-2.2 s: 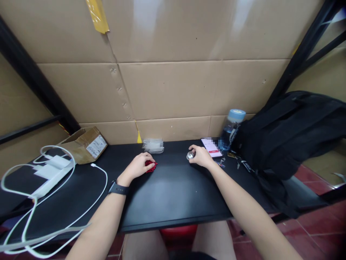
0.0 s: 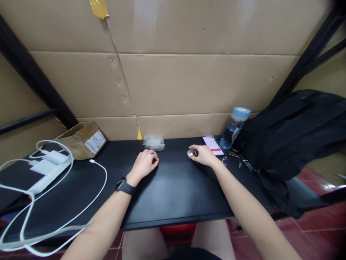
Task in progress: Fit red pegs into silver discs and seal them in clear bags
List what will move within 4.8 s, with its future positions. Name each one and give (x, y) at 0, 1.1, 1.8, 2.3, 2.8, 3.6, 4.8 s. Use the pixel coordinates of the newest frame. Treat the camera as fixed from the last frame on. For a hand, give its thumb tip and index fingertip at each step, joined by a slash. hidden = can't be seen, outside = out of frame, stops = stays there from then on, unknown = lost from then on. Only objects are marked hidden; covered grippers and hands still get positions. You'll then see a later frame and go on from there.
silver disc: (191, 153) (172, 153) (169, 154) (172, 156) (174, 157) (174, 162) (174, 162)
red peg: hidden (166, 156) (167, 158) (169, 158) (172, 158) (177, 162) (177, 162)
silver disc: hidden hidden (191, 152) (191, 152) (191, 152) (191, 153) (176, 152)
left hand: (158, 161)/(158, 164) (169, 157)/(170, 157) (171, 158)/(167, 153) (171, 159)/(170, 155) (175, 166)/(174, 155) (155, 165)/(154, 163) (167, 156)/(166, 157)
right hand: (192, 156)/(189, 149) (174, 161)/(173, 150) (170, 165)/(173, 158) (175, 160)/(173, 162) (177, 160)/(176, 162) (189, 154)/(188, 151) (176, 159)/(176, 148)

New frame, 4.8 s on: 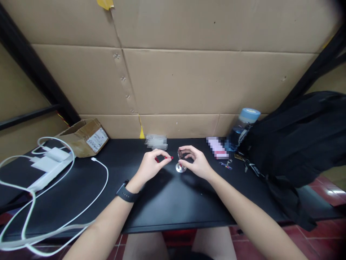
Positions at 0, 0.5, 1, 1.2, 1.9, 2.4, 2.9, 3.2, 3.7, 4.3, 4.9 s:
silver disc: (181, 168) (181, 168) (181, 168) (181, 168) (181, 168) (181, 168) (180, 167) (177, 162) (177, 161) (188, 163) (191, 166)
red peg: (181, 165) (181, 165) (181, 165) (181, 165) hidden hidden (181, 164) (180, 163) (182, 161) (192, 163) (195, 168)
silver disc: (180, 154) (175, 157) (174, 158) (175, 159) (176, 161) (177, 162) (173, 163) (174, 162) (175, 162) (186, 165) (190, 168)
red peg: (170, 157) (172, 159) (171, 159) (171, 159) (177, 162) (176, 163) (168, 160) (171, 160) (172, 163) (182, 167) hidden
left hand: (170, 158)/(169, 159) (174, 159)/(170, 154) (173, 159)/(169, 155) (172, 160)/(171, 156) (175, 164)/(175, 155) (177, 165)/(177, 165) (170, 161)/(170, 163) (173, 160)/(173, 162) (174, 162)/(173, 162) (175, 170)/(175, 166) (180, 181)/(187, 172)
right hand: (181, 162)/(180, 150) (174, 169)/(176, 157) (174, 168)/(176, 157) (173, 168)/(177, 158) (179, 160)/(179, 165) (181, 161)/(180, 163) (181, 165)/(180, 166) (177, 160)/(179, 161) (175, 168)/(177, 158) (187, 172)/(185, 162) (192, 175)/(190, 170)

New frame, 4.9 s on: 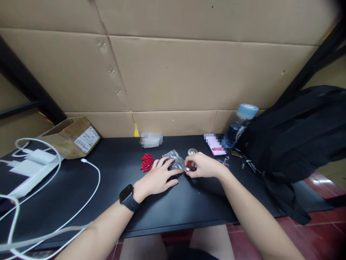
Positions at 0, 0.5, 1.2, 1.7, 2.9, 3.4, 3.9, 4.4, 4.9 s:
silver disc: (188, 166) (178, 165) (176, 159) (174, 155) (171, 163) (171, 160) (172, 157) (171, 138) (171, 138)
red peg: (192, 167) (179, 163) (177, 158) (176, 155) (173, 163) (174, 160) (173, 158) (172, 148) (171, 138)
silver disc: (187, 167) (178, 167) (175, 160) (173, 156) (170, 164) (170, 161) (170, 158) hidden hidden
small clear plastic bag: (174, 160) (173, 160) (173, 161) (174, 160) (169, 160) (171, 160) (172, 156) (170, 138) (170, 138)
left hand: (176, 180)/(183, 172) (174, 181)/(183, 173) (174, 183)/(184, 173) (170, 172)/(174, 161) (165, 160)/(164, 150) (165, 161)/(165, 163) (167, 160)/(168, 161) (148, 160)/(149, 160) (149, 171)/(148, 168)
right hand: (189, 174)/(187, 170) (181, 171)/(179, 163) (176, 159)/(174, 153) (180, 162)/(178, 162) (172, 171)/(169, 162) (177, 159)/(176, 162) (175, 166)/(170, 162) (175, 150)/(174, 142) (192, 155)/(189, 152)

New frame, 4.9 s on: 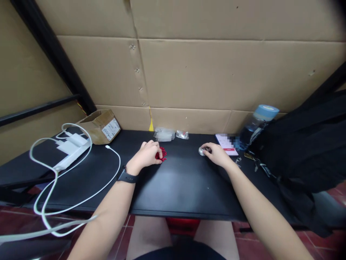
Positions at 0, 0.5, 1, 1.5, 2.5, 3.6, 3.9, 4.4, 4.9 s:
silver disc: (202, 150) (202, 148) (186, 150) (185, 152) (187, 161) stops
red peg: hidden hidden (182, 152) (185, 152) (187, 160) (187, 160) hidden hidden hidden
silver disc: hidden hidden (204, 148) (204, 148) (201, 151) (190, 147) (185, 150) stops
left hand: (161, 161)/(161, 159) (171, 157)/(169, 158) (183, 154)/(184, 155) (182, 153)/(183, 154) (156, 158)/(157, 157) (180, 151)/(179, 153) (182, 151)/(182, 154) stops
right hand: (202, 151)/(200, 148) (201, 151)/(200, 146) (186, 158)/(186, 147) (185, 156)/(186, 154) (197, 153)/(196, 150) (191, 152)/(192, 144) (184, 158)/(187, 149) (183, 160)/(187, 152) (188, 151)/(187, 154)

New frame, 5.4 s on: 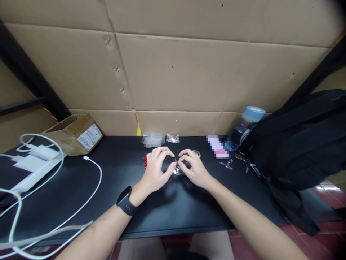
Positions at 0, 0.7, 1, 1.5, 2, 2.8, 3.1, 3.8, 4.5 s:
silver disc: (177, 170) (178, 171) (176, 164) (178, 164) (181, 159) (184, 156) (193, 148) (189, 166) (186, 166)
red peg: hidden (178, 168) (179, 162) (181, 165) (185, 162) (189, 159) (196, 151) (194, 165) (188, 165)
silver disc: (176, 162) (171, 163) (172, 163) (176, 164) (180, 159) (184, 156) (192, 148) (188, 166) (184, 166)
red peg: (176, 163) (167, 162) (167, 160) (172, 164) (175, 163) (179, 158) (187, 150) hidden hidden
small clear plastic bag: hidden hidden hidden hidden hidden (159, 142) (176, 156) (179, 159) (178, 161)
left hand: (173, 163)/(174, 157) (171, 163)/(172, 164) (171, 161)/(170, 163) (176, 162)/(175, 163) (165, 155)/(165, 154) (157, 148)/(158, 142) (170, 157)/(174, 156) (176, 170)/(182, 164) (178, 188)/(185, 174)
right hand: (179, 162)/(179, 166) (178, 168)/(177, 165) (178, 163)/(178, 165) (178, 164)/(177, 158) (178, 167)/(180, 157) (182, 163)/(183, 153) (190, 154)/(191, 145) (190, 171)/(188, 163) (184, 173)/(187, 167)

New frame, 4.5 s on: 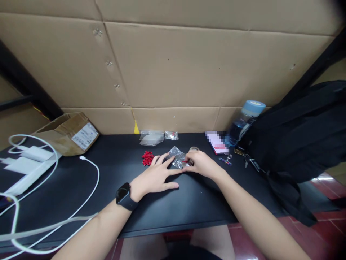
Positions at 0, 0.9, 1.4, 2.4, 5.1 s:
silver disc: (185, 162) (178, 154) (177, 156) (174, 158) (185, 139)
red peg: (188, 162) (179, 153) (178, 156) (176, 158) (183, 139)
silver disc: (183, 163) (178, 159) (176, 156) (173, 158) hidden
small clear plastic bag: (177, 158) (177, 160) (177, 159) (174, 158) (185, 139)
left hand: (178, 186)/(184, 171) (176, 185)/(182, 174) (172, 165)/(176, 156) (166, 155)/(169, 143) unknown
right hand: (184, 170)/(186, 163) (178, 158)/(179, 155) (186, 164)/(177, 153) (182, 153)/(179, 147) (193, 155)/(190, 150)

